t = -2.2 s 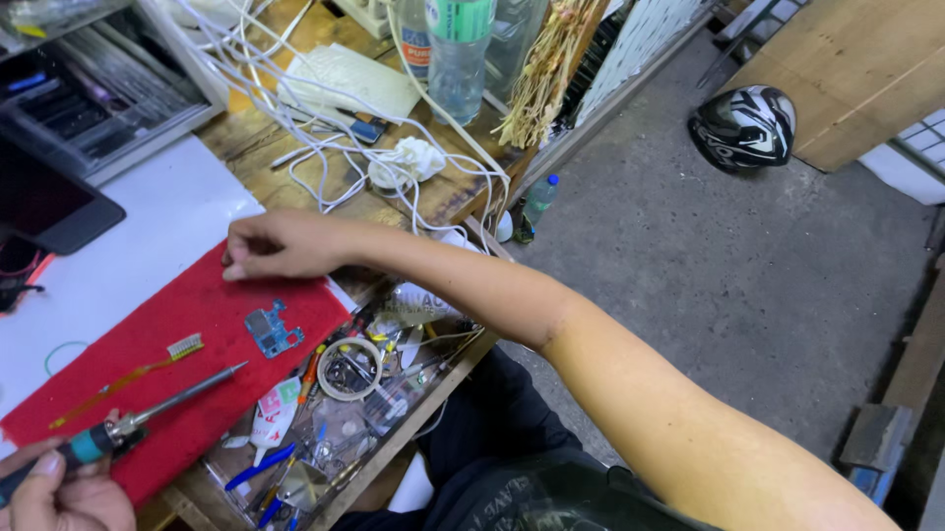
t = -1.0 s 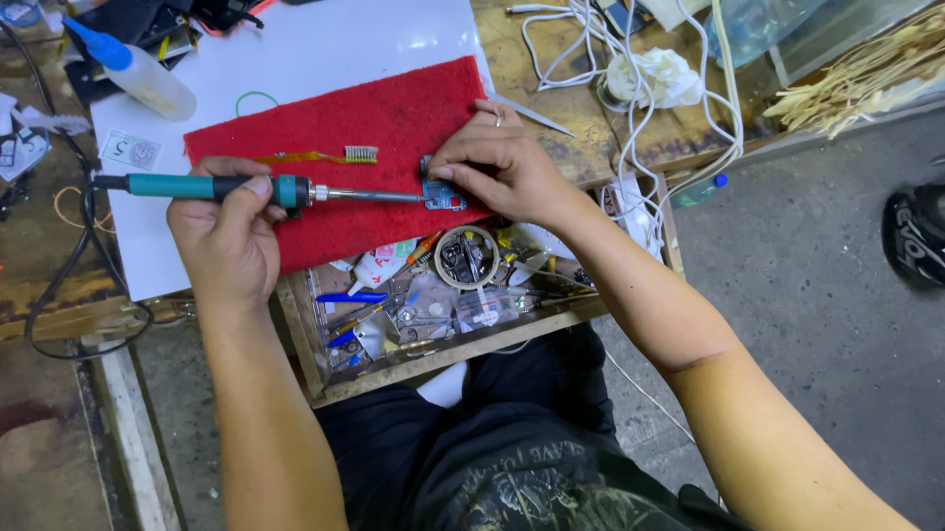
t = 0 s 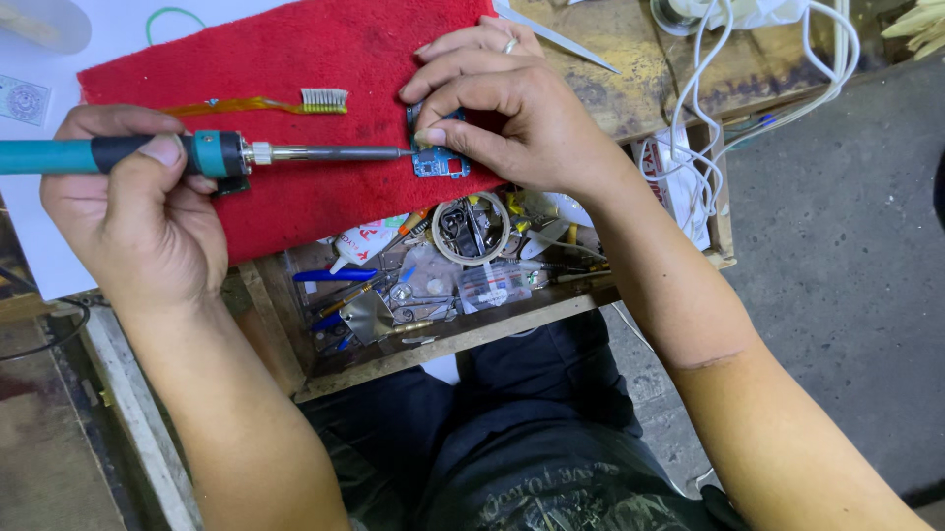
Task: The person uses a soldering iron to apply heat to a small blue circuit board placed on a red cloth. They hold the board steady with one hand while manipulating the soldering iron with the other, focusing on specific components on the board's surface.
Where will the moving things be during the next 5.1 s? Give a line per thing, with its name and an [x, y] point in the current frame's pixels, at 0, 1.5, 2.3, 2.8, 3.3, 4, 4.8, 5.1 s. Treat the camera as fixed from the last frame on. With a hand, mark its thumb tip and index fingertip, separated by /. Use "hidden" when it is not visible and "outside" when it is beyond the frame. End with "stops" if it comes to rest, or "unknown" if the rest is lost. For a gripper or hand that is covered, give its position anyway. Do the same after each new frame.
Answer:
left hand: [163, 154]/[159, 141] [169, 134]/[148, 121] [172, 133]/[154, 122] [175, 135]/[158, 121] [176, 139]/[158, 126] [176, 142]/[159, 129] [173, 135]/[157, 125] [170, 134]/[154, 123]

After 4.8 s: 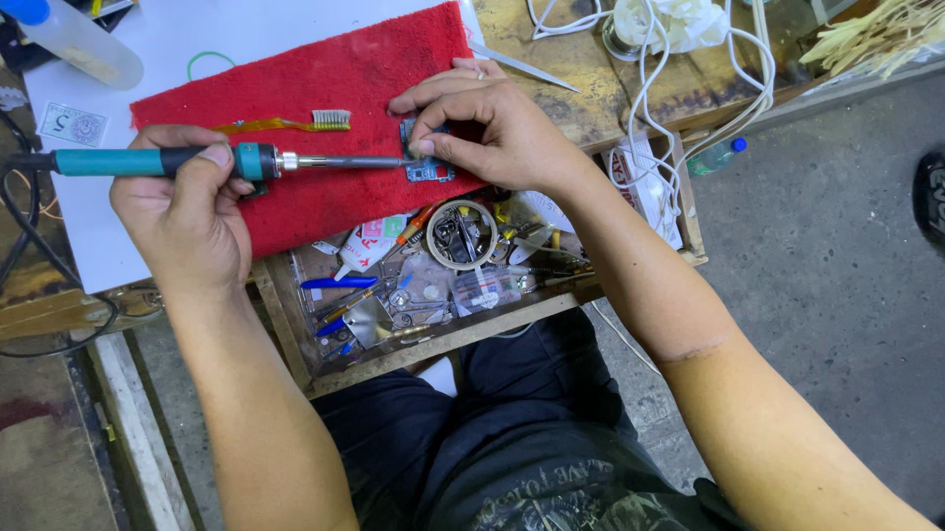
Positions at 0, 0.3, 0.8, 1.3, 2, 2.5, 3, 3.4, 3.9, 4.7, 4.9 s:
teal soldering iron: [239, 161] [237, 159] [237, 160] [235, 158] [229, 163] [235, 264] [344, 125] [292, 136] [292, 145] [285, 145] [285, 145]
small gold-pinned connector: [413, 150] [412, 151] [411, 150] [413, 148] [413, 150] [434, 145] [455, 140] [473, 136] [456, 131] [447, 130] [445, 129]
left hand: [215, 148]/[204, 140] [213, 148]/[202, 139] [213, 147]/[201, 139] [210, 147]/[201, 137] [202, 151]/[199, 148] [328, 108]/[325, 103] [338, 96]/[333, 93] [270, 130]/[264, 122] [274, 133]/[264, 124] [266, 131]/[259, 125] [265, 131]/[258, 124]
right hand: [423, 153]/[423, 145] [422, 152]/[422, 144] [422, 150]/[419, 143] [423, 149]/[420, 141] [419, 150]/[417, 144] [321, 238]/[312, 231] [498, 128]/[490, 123] [480, 131]/[480, 125] [465, 128]/[465, 124] [455, 126]/[455, 124] [454, 126]/[454, 124]

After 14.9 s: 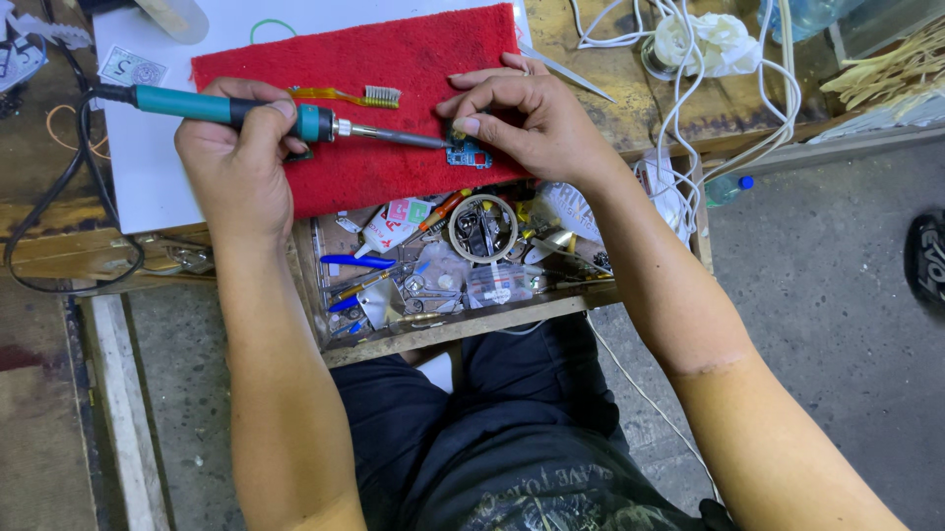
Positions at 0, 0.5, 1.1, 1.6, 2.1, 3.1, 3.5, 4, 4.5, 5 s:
teal soldering iron: [300, 121] [302, 124] [298, 119] [306, 125] [306, 122] [292, 175] stops
left hand: [278, 101]/[277, 96] [281, 104]/[280, 101] [277, 102]/[272, 97] [288, 105]/[286, 101] [288, 105]/[283, 99] [284, 171]/[270, 166] [282, 179]/[267, 172] [279, 173]/[265, 169] [285, 181]/[267, 174] [278, 174]/[265, 169]
right hand: [463, 129]/[462, 129] [461, 130]/[460, 129] [469, 118]/[467, 118] [464, 111]/[457, 108] [472, 110]/[467, 110] [464, 139]/[463, 140] stops

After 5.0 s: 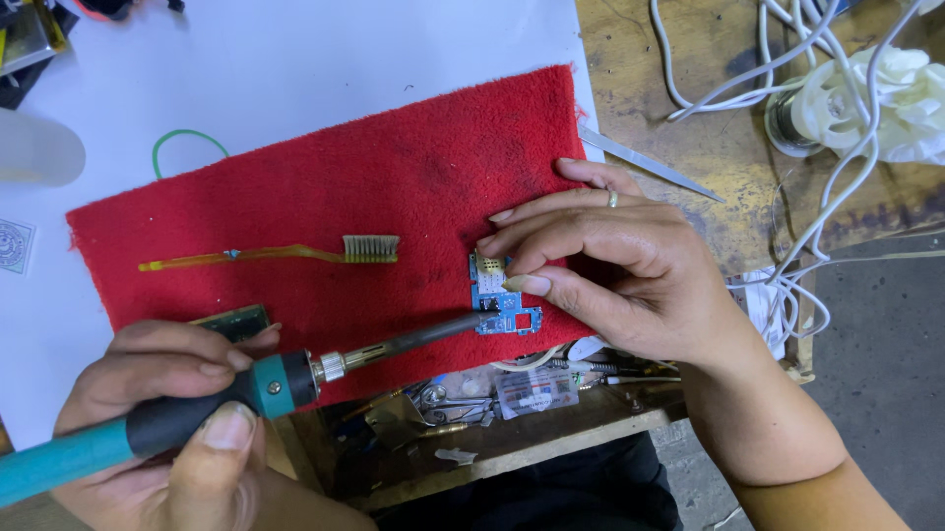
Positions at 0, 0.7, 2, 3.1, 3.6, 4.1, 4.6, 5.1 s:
teal soldering iron: [255, 391] [249, 388] [243, 383] [237, 374] [234, 375] [230, 367] stops
left hand: [230, 403]/[204, 387] [219, 397]/[194, 379] [211, 395]/[199, 370] [209, 381]/[191, 359] [201, 382]/[189, 363] [202, 372]/[189, 353] [192, 373]/[180, 353] [203, 371]/[185, 350]
right hand: [528, 286]/[525, 282] [524, 284]/[527, 281] [521, 282]/[522, 277] [524, 275]/[525, 270] [525, 269]/[523, 266] stops

